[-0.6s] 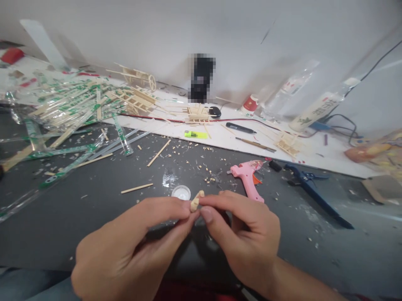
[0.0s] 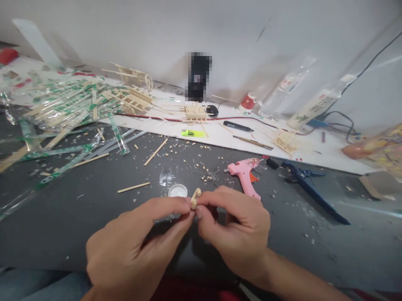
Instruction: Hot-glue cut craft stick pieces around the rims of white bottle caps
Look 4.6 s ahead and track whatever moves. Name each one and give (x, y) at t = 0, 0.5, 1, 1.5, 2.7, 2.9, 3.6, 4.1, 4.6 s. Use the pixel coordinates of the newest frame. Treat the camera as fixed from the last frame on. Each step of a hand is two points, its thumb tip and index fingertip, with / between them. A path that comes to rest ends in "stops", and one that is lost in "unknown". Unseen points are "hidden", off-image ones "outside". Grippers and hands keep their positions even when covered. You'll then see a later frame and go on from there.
ring of glued wooden stick pieces: (195, 199) (189, 195) (171, 186) (183, 226) (189, 249) (190, 249) (195, 234) (190, 220) (193, 213)
left hand: (175, 211)/(187, 207) (172, 199)/(180, 197) (163, 190)/(158, 181) (200, 212)/(195, 213) (209, 244)/(197, 233) (209, 241)/(197, 230) (198, 236)/(190, 228) (183, 218)/(191, 222) (179, 210)/(189, 214)
right hand: (201, 203)/(188, 208) (203, 206)/(194, 212) (212, 176)/(222, 199) (199, 212)/(194, 204) (194, 234)/(189, 238) (196, 229)/(190, 239) (205, 228)/(190, 220) (193, 221)/(186, 218) (190, 224)/(186, 205)

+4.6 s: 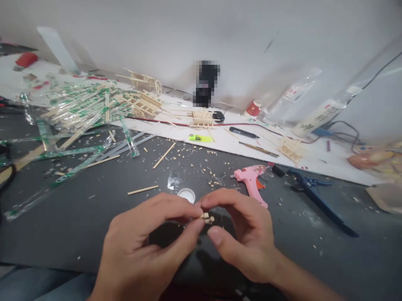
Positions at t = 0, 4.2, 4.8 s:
ring of glued wooden stick pieces: (207, 218) (182, 212) (193, 203)
left hand: (192, 215)/(204, 219) (182, 203)/(183, 205) (195, 188)/(193, 193)

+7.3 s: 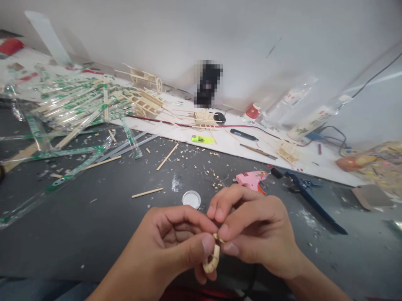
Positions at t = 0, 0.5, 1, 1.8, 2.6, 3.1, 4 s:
ring of glued wooden stick pieces: (213, 258) (213, 256) (212, 255) (216, 263) (210, 224) (208, 220) (207, 242)
small cut wooden piece: (220, 240) (218, 239) (218, 237) (220, 247) (215, 223) (214, 221) (213, 226)
left hand: (225, 238)/(220, 242) (226, 237)/(219, 240) (224, 239)/(217, 239) (240, 270)/(217, 247) (216, 234)/(205, 224) (214, 232)/(206, 213) (217, 228)/(208, 230)
right hand: (215, 253)/(222, 236) (212, 250)/(218, 236) (221, 252)/(218, 222) (217, 257)/(219, 259) (214, 234)/(213, 226) (214, 229)/(215, 231) (209, 232)/(209, 227)

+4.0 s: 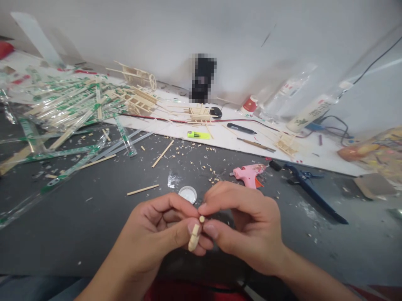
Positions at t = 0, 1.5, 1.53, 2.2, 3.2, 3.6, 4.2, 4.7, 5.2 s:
ring of glued wooden stick pieces: (195, 234) (195, 221) (195, 219) (195, 211) (196, 209) (197, 209) (197, 218) (200, 220) (201, 220)
left hand: (206, 220)/(197, 223) (199, 206)/(187, 205) (198, 207)/(186, 204) (197, 217)/(190, 206) (203, 217)/(196, 208) (195, 213)/(197, 212) (189, 219)/(195, 218) (185, 224)/(193, 225) (192, 221)/(195, 221)
right hand: (198, 225)/(195, 219) (233, 173)/(233, 192) (234, 172)/(234, 192) (205, 216)/(201, 205) (199, 215)/(201, 219) (200, 215)/(201, 218) (202, 223)/(199, 222) (204, 223)/(202, 222) (206, 227)/(201, 222)

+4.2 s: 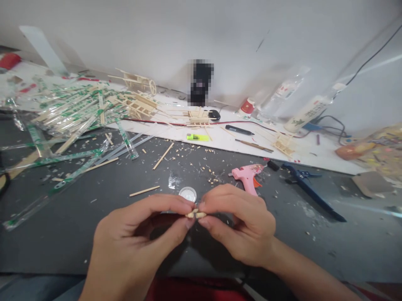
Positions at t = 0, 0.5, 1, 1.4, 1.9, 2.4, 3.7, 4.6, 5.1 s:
ring of glued wooden stick pieces: (196, 215) (198, 217) (199, 217) (182, 223) (174, 219) (170, 221) (190, 216) (145, 210) (149, 219)
pink hot glue gun: (247, 176) (247, 176) (247, 176) (247, 176) (247, 176) (249, 178) (232, 183) stops
left hand: (189, 216)/(193, 215) (185, 222)/(192, 221) (192, 219)/(194, 217) (180, 212)/(185, 210) (181, 206)/(181, 203) (182, 208)/(173, 207) (191, 222)/(186, 209) (146, 202)/(151, 198) (155, 207)/(154, 208)
right hand: (200, 219)/(197, 218) (202, 219)/(200, 218) (204, 223)/(199, 217) (233, 164)/(227, 166) (236, 158)/(230, 154) (245, 184)/(258, 191) (193, 217)/(189, 213) (177, 156)/(178, 157) (174, 179)/(176, 179)

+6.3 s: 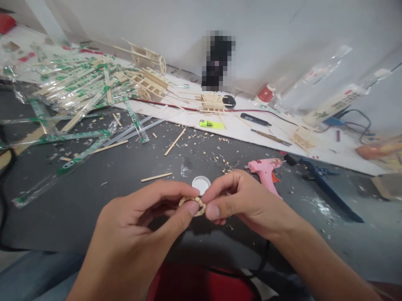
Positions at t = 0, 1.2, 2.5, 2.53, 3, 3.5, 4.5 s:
ring of glued wooden stick pieces: (192, 207) (193, 205) (191, 198) (191, 197) (190, 195) (188, 200) (187, 194)
left hand: (196, 200)/(197, 200) (196, 203)/(206, 204) (188, 205)/(203, 185) (188, 205)/(203, 185) (191, 204)/(202, 182) (192, 197)/(194, 195) (187, 188)/(191, 188)
right hand: (200, 220)/(201, 206) (199, 221)/(201, 211) (197, 206)/(200, 203) (198, 205)/(201, 202) (196, 205)/(198, 200) (195, 205)/(197, 200) (192, 198)/(193, 193)

